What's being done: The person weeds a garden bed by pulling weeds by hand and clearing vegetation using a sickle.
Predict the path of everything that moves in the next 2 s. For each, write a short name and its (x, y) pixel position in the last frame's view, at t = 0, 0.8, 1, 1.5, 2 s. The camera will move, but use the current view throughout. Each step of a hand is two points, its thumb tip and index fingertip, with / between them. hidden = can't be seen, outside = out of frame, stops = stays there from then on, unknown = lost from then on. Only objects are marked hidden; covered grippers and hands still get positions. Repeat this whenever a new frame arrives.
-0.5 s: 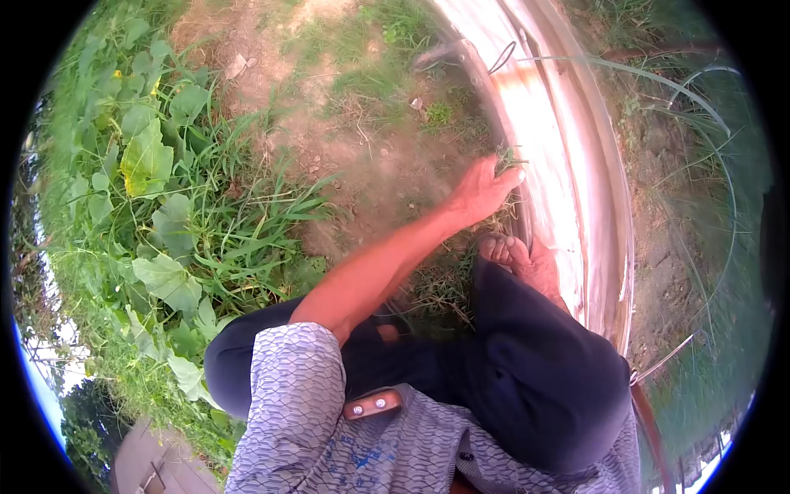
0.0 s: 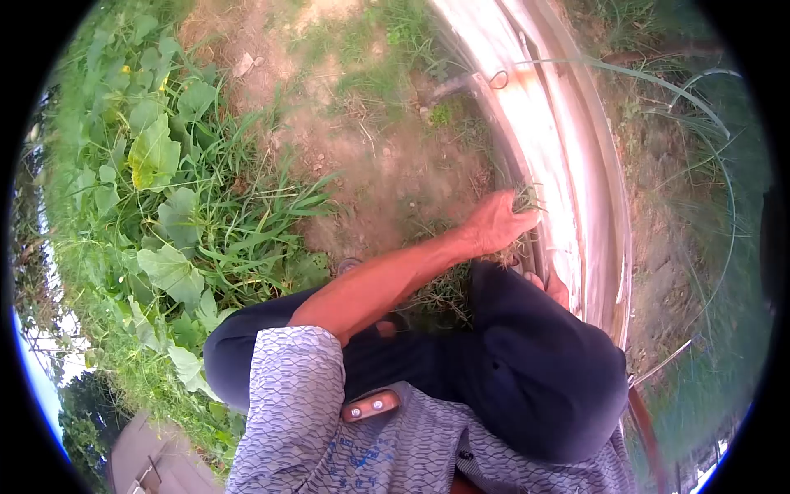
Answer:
long-handled sickle: (507, 151) (542, 178) (544, 179) (523, 182) (474, 100)
tuft of green grass: (405, 84) (405, 84) (405, 84) (407, 82) (408, 134)
left hand: (534, 214)/(510, 217) (399, 122)/(396, 109) (421, 140)/(417, 134) (394, 91)/(392, 86) (410, 138)/(399, 132)
right hand: (530, 273)/(529, 266) (544, 285)/(551, 278) (544, 285)/(553, 279) (540, 292)/(551, 286) (501, 206)/(500, 215)

